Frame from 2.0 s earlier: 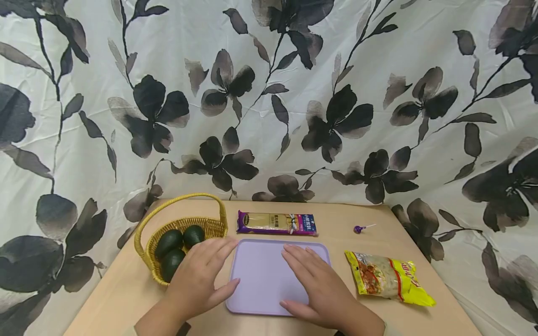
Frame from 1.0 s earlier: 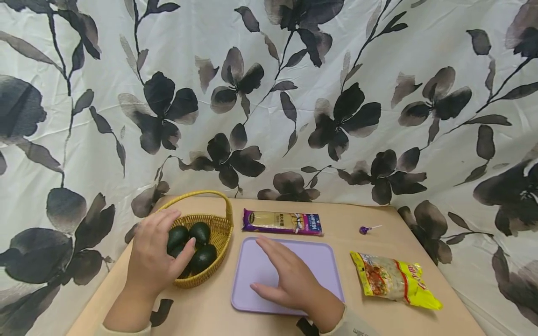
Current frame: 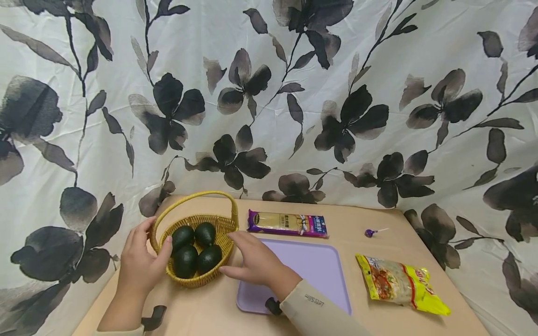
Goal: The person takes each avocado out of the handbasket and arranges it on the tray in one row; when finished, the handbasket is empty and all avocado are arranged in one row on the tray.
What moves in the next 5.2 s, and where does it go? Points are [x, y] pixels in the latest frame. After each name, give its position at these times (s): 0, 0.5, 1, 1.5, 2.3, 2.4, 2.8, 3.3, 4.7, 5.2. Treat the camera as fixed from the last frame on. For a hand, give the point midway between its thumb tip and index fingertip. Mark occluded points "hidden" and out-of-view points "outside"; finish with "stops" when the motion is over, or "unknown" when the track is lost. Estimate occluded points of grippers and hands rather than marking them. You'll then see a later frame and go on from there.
dark green avocado: [209, 259] [209, 259] [209, 259] [203, 257] [202, 254] [203, 253] [205, 244] [222, 240] [247, 263] [246, 265]
left hand: [158, 229] [154, 237] [151, 244] stops
right hand: [221, 252] [207, 252] [202, 257] [200, 264] [197, 261] [197, 259] [199, 248] [216, 244] [244, 266] [244, 267]

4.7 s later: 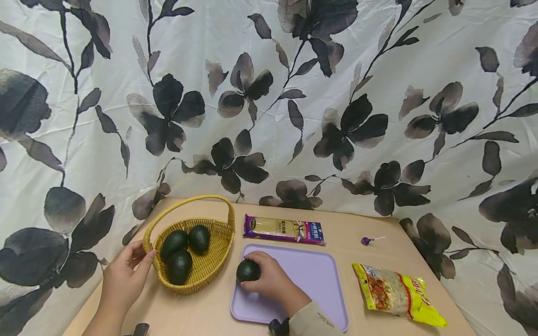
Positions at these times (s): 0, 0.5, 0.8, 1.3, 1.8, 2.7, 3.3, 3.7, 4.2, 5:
dark green avocado: [248, 272] [248, 275] [246, 275] [232, 274] stops
right hand: [240, 273] [240, 274] [241, 273] [241, 267] [231, 257] [209, 253] [190, 256] [178, 261] [169, 266] [168, 272]

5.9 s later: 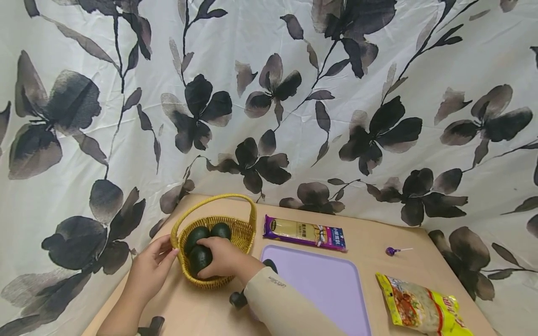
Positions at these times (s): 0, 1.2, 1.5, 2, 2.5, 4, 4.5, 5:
dark green avocado: [199, 260] [219, 251] [231, 252] [244, 253] [256, 259] [288, 271] [288, 274] [289, 277]
right hand: [193, 260] [212, 250] [225, 251] [237, 253] [250, 257] [284, 270] [285, 274] [288, 275]

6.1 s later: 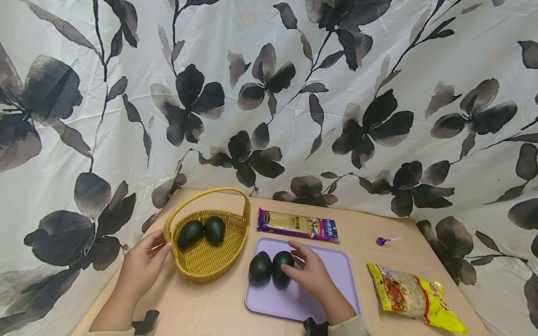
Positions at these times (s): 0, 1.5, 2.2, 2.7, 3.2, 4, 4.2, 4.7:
right hand: [283, 255] [247, 233] [229, 227] [221, 225] [216, 224] [206, 229] stops

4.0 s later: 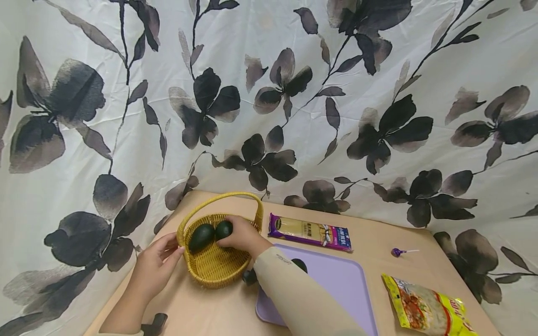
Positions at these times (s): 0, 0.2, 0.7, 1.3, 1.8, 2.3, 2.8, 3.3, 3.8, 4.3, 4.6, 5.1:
dark green avocado: [224, 231] [223, 232] [222, 233] [222, 231] [222, 232] [223, 229] [232, 229] [248, 231] [269, 235] [288, 242] [296, 248] [307, 256]
right hand: [217, 233] [217, 234] [217, 235] [216, 234] [215, 234] [215, 230] [226, 229] [242, 231] [264, 234] [285, 242] [293, 247] [303, 253]

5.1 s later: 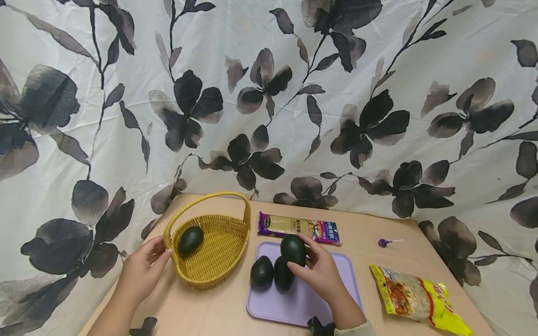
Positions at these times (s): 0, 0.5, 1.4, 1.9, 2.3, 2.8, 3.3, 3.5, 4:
dark green avocado: [293, 251] [301, 255] [309, 266] [308, 270] [308, 272] stops
right hand: [290, 249] [297, 254] [306, 263] [304, 267] [304, 271] [309, 272] [310, 269] [308, 267] [298, 257]

